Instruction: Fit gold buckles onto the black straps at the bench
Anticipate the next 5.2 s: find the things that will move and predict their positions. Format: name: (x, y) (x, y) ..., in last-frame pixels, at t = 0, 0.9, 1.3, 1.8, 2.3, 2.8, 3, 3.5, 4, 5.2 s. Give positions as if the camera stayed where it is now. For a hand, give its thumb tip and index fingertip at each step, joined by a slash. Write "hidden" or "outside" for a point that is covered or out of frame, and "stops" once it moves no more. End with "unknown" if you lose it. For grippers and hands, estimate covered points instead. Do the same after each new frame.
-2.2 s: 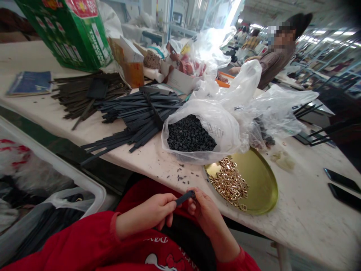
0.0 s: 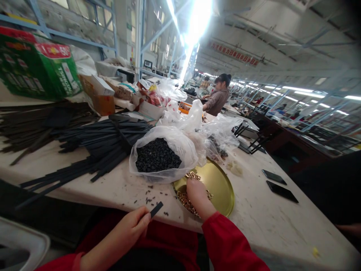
black strap: (151, 214) (144, 210) (144, 209) (143, 221) (140, 222) (149, 206) (146, 194) (141, 189) (142, 186) (145, 207)
gold buckle: hidden (153, 213) (159, 208) (161, 208) (146, 219) (147, 205) hidden hidden hidden (147, 207)
left hand: (150, 215)/(146, 226) (150, 213)/(153, 212) (147, 213)/(149, 221) (147, 225)/(148, 232) (148, 222)/(145, 233) (150, 209)/(146, 210) (148, 195)/(150, 198) (144, 190)/(144, 195) (144, 187)/(144, 193) (146, 210)/(147, 217)

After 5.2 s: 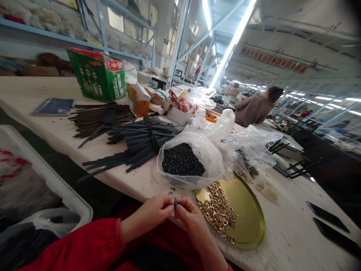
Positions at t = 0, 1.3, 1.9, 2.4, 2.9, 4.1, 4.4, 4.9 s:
black strap: (171, 205) (166, 217) (169, 234) (154, 194) (157, 185) stops
black strap: hidden hidden hidden hidden hidden (143, 194) (144, 195) (154, 187)
gold buckle: (174, 206) (183, 218) (180, 236) hidden hidden (187, 196) stops
left hand: (173, 209)/(173, 216) (172, 225)/(180, 219) (169, 240)/(178, 226) (169, 197)/(169, 191) (148, 157)/(147, 157) (152, 176)/(156, 180) (154, 179)/(159, 181) (160, 185)/(163, 186)
right hand: (178, 206)/(177, 201) (176, 216)/(178, 216) (174, 233)/(167, 229) (179, 200)/(176, 202) (177, 195)/(179, 188) (164, 207)/(169, 201) (188, 172)/(186, 169) (189, 166)/(187, 163)

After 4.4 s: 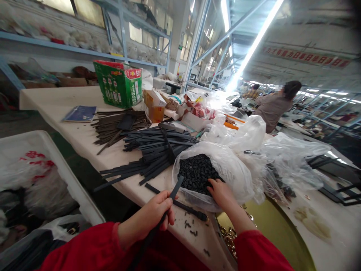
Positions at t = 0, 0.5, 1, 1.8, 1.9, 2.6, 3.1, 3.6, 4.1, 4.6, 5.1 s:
black strap: (161, 218) (173, 209) (184, 221) (185, 246) (188, 248) (193, 240) (199, 236) (194, 238) (200, 219) (188, 221) (189, 233)
gold buckle: hidden hidden hidden hidden hidden hidden hidden (239, 215) (213, 227) (199, 230) (198, 241)
left hand: (173, 199)/(177, 200) (180, 207)/(183, 208) (186, 223)/(189, 229) (191, 252)/(190, 268) (191, 254)/(194, 262) (190, 248)/(197, 224) (206, 237)/(197, 244) (201, 243)/(198, 252) (208, 227)/(205, 228) (196, 229)/(194, 230) (199, 242)/(193, 249)
right hand: (209, 188)/(206, 184) (211, 182)/(208, 178) (205, 216)/(207, 211) (192, 249)/(192, 241) (197, 247)/(196, 240) (198, 242)/(194, 237) (242, 213)/(238, 212) (237, 216)/(241, 224) (214, 227)/(215, 231) (199, 241)/(199, 245) (198, 248)/(199, 242)

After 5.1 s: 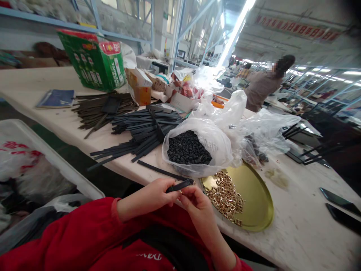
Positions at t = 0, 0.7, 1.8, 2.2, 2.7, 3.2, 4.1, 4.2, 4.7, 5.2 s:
black strap: (174, 188) (172, 204) (165, 196) (166, 195) (168, 198) (173, 192) (167, 175) (167, 172) (175, 190) (172, 191)
gold buckle: (180, 193) (182, 196) (171, 194) (173, 194) (172, 197) hidden hidden hidden hidden (175, 187)
left hand: (181, 192)/(177, 199) (173, 207)/(172, 217) (173, 197)/(169, 201) (176, 197)/(171, 201) (175, 199)/(170, 204) (175, 194)/(170, 193) (173, 176)/(170, 179) (174, 173)/(172, 178) (173, 192)/(169, 199) (172, 192)/(172, 197)
right hand: (180, 196)/(181, 194) (184, 197)/(182, 194) (175, 196)/(176, 201) (177, 194)/(179, 197) (176, 196)/(177, 198) (175, 192)/(174, 197) (198, 158)/(198, 159) (194, 161)/(193, 164) (184, 185)/(185, 188) (179, 190)/(179, 187)

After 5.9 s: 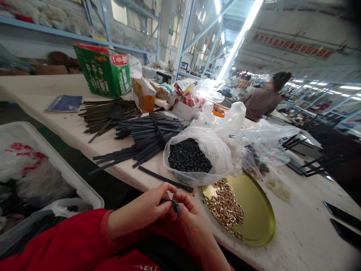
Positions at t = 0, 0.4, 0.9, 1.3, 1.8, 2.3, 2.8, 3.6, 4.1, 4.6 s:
black strap: (168, 202) (163, 210) (167, 213) (166, 227) (166, 228) (167, 216) (180, 185) (169, 187) stops
black strap: hidden hidden hidden hidden hidden hidden hidden (162, 178) (149, 184) (159, 185)
gold buckle: (174, 202) (177, 209) (182, 212) (181, 225) hidden hidden hidden hidden (196, 204) (196, 204)
small black keeper loop: (176, 206) (170, 216) (170, 214) (169, 227) (169, 228) (170, 214) hidden hidden hidden hidden
left hand: (173, 204)/(178, 197) (172, 213)/(169, 213) (172, 218)/(173, 217) (167, 231)/(178, 226) (167, 231)/(163, 243) (169, 218)/(166, 229) (178, 180)/(175, 181) (164, 185)/(163, 189) (164, 196)/(167, 198) (165, 194)/(170, 188)
right hand: (179, 204)/(175, 202) (174, 217)/(180, 219) (175, 212)/(175, 214) (174, 226)/(173, 228) (175, 228)/(171, 221) (174, 215)/(168, 211) (186, 190)/(187, 185) (168, 204)/(170, 189) (170, 205)/(164, 196) (178, 202)/(176, 197)

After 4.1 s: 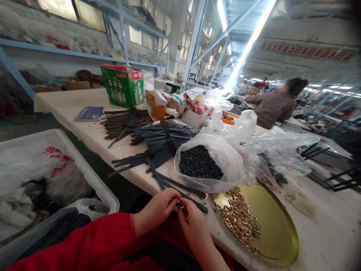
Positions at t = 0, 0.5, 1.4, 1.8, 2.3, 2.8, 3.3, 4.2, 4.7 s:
black strap: (162, 187) (171, 188) (156, 213) (157, 214) (175, 222) (179, 198) (181, 202) (174, 212) (169, 212)
left hand: (177, 199)/(180, 201) (178, 198)/(182, 192) (170, 201)/(171, 204) (172, 201)/(174, 202) (186, 221)/(190, 222) unknown
right hand: (183, 208)/(177, 199) (191, 206)/(189, 201) (221, 173)/(220, 169) (247, 196)/(246, 192) (211, 202)/(209, 197) (227, 232)/(228, 237) (215, 217)/(213, 219) (214, 176)/(211, 172) (214, 176)/(210, 171)

